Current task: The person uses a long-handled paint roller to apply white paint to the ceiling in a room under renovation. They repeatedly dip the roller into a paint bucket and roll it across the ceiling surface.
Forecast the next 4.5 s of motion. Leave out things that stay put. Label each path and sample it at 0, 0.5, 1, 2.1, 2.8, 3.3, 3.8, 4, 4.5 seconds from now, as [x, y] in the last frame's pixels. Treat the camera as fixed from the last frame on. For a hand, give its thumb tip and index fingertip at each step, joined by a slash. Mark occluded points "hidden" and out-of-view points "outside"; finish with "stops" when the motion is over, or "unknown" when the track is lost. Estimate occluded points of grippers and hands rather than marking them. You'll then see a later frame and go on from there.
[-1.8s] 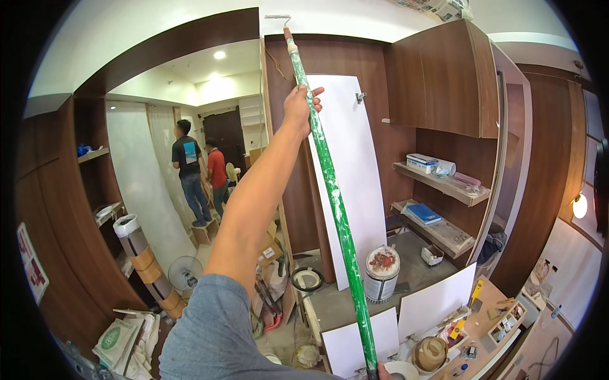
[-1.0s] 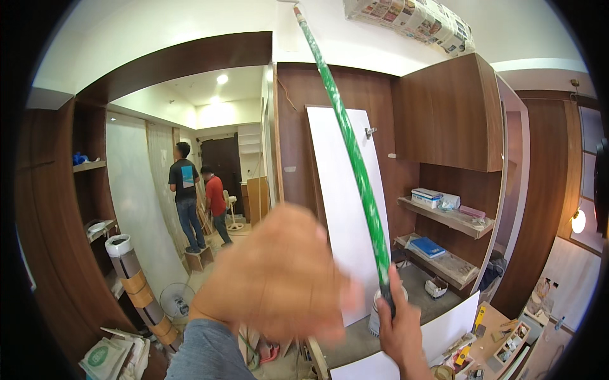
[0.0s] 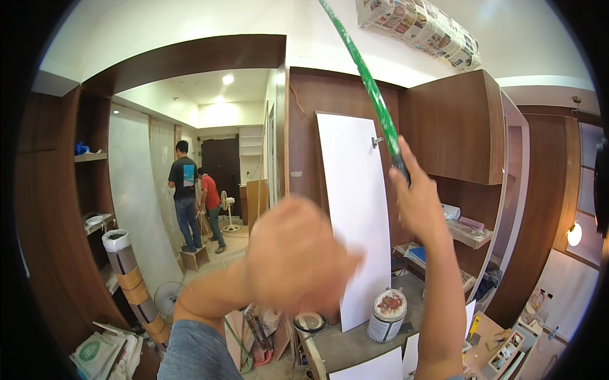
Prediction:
paint roller on a long green pole: [364, 74] [365, 181] [354, 220] [366, 178] [346, 67] [341, 78] [340, 79] [350, 144] [345, 189]
left hand: [341, 258]/[352, 251] [359, 134]/[340, 123] [356, 183]/[351, 175] [363, 145]/[351, 130] [369, 111]/[344, 93] [364, 134]/[345, 111] [352, 100]/[334, 85] [347, 109]/[327, 95] [333, 129]/[317, 118]
right hand: [397, 175]/[404, 144] [390, 348]/[401, 325] outside [385, 342]/[397, 316] [366, 154]/[374, 124] [361, 177]/[370, 143] [361, 194]/[372, 156] [367, 270]/[382, 233] [371, 373]/[381, 356]

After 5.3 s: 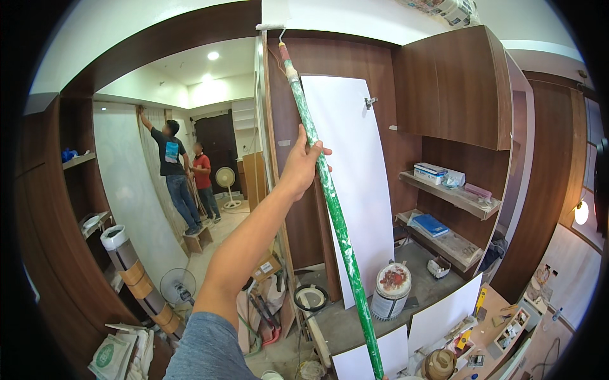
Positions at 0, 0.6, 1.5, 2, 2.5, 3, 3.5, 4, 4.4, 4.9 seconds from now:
paint roller on a long green pole: [330, 192] [326, 181] [345, 20] [352, 14] [380, 96] [368, 156] [368, 193] [365, 203] stops
left hand: [319, 142]/[300, 129] [318, 125]/[296, 114] [385, 63]/[350, 47] [383, 39]/[353, 27] [366, 56]/[335, 45] [349, 86]/[326, 77] [364, 149]/[337, 134] [365, 170]/[335, 152] [361, 170]/[333, 153] [359, 167]/[332, 149]
right hand: outside [365, 379]/[368, 370] [388, 131]/[397, 91] [390, 101]/[397, 65] [411, 239]/[426, 192] [405, 347]/[417, 321] outside/[411, 369] outside/[406, 378] outside/[402, 376] outside/[400, 374]

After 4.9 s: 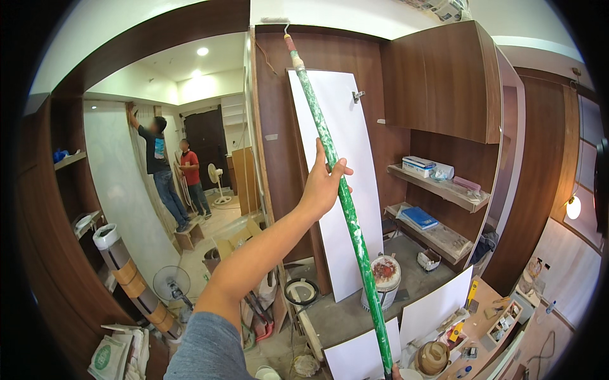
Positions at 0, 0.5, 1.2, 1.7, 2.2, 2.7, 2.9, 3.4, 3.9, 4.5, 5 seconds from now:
paint roller on a long green pole: [345, 197] [360, 142] [350, 2] outside [400, 109] [397, 193] [395, 205] [379, 209] [375, 202] [401, 105] [368, 12]
left hand: [343, 159]/[316, 142] [357, 101]/[326, 86] [396, 56]/[362, 36] [400, 36]/[365, 19] [375, 59]/[346, 49] [363, 113]/[334, 99] [363, 126]/[335, 111] [356, 134]/[330, 117] [351, 124]/[328, 110] [387, 68]/[359, 59] [393, 39]/[374, 33]
right hand: outside/[392, 367] [389, 331]/[405, 300] [403, 102]/[407, 69] [413, 92]/[417, 62] [450, 296]/[464, 252] [443, 373]/[450, 350] outside/[439, 364] outside/[422, 375] outside/[418, 369] [432, 261]/[447, 213] [413, 109]/[415, 77]

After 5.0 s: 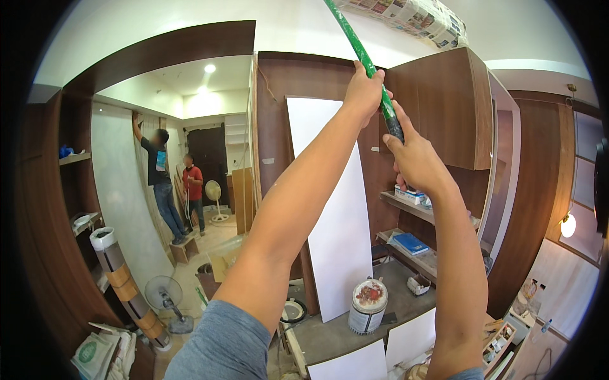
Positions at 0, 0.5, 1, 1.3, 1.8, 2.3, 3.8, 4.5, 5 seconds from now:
paint roller on a long green pole: [358, 47] [357, 43] [384, 149] [385, 193] [372, 210] [383, 211] outside outside outside
left hand: [381, 73]/[365, 67] [376, 59]/[351, 51] [360, 85]/[336, 77] [349, 108]/[326, 101] [344, 134]/[324, 123] [386, 178]/[354, 155] [211, 365]/[220, 371] outside outside
right hand: [392, 141]/[398, 110] [397, 142]/[402, 112] [424, 329]/[437, 299] outside/[438, 357] outside outside unknown

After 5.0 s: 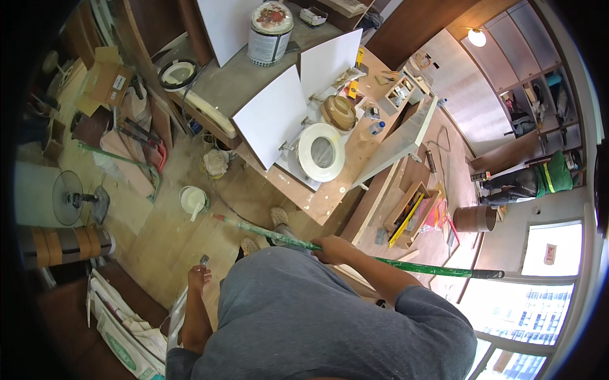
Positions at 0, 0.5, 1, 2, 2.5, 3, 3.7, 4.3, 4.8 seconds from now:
paint roller on a long green pole: [309, 246] [278, 233] [250, 225] [246, 225] [250, 226] [247, 226] [261, 231] [207, 189] outside
left hand: [204, 266]/[205, 266] [218, 281]/[217, 278] [218, 291]/[218, 289] [221, 309]/[221, 306] [225, 314]/[226, 312] [224, 306]/[225, 305] [217, 297]/[217, 296] [239, 219]/[227, 194] outside
right hand: [313, 255]/[313, 244] [305, 247]/[304, 237] [259, 232]/[261, 225] [258, 232]/[256, 226] [261, 233]/[258, 225] [258, 236]/[256, 227] [277, 243]/[272, 229] [277, 251]/[264, 219] [349, 220]/[342, 203]

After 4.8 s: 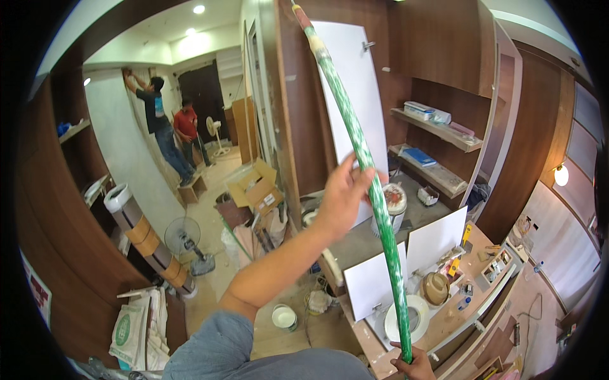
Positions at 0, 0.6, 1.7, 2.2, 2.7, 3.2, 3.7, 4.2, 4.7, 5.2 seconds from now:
paint roller on a long green pole: [373, 182] [447, 130] [456, 12] outside [454, 33] [443, 100] [432, 113] [437, 91] [446, 9] outside
left hand: [372, 168]/[375, 158] [409, 51]/[412, 54] [438, 51]/[422, 29] [397, 40]/[380, 18] [427, 41]/[404, 28] [424, 56]/[423, 58] [418, 74]/[416, 74] [429, 78]/[409, 68] [400, 71]/[381, 56] [370, 67]/[351, 54]
right hand: [393, 365]/[394, 352] [462, 317]/[468, 294] [477, 74]/[477, 53] [459, 36]/[459, 21] [484, 123]/[487, 95] [476, 253]/[482, 231] [467, 274]/[471, 256] [476, 236]/[482, 212] [481, 94]/[482, 67] [460, 44]/[460, 22]

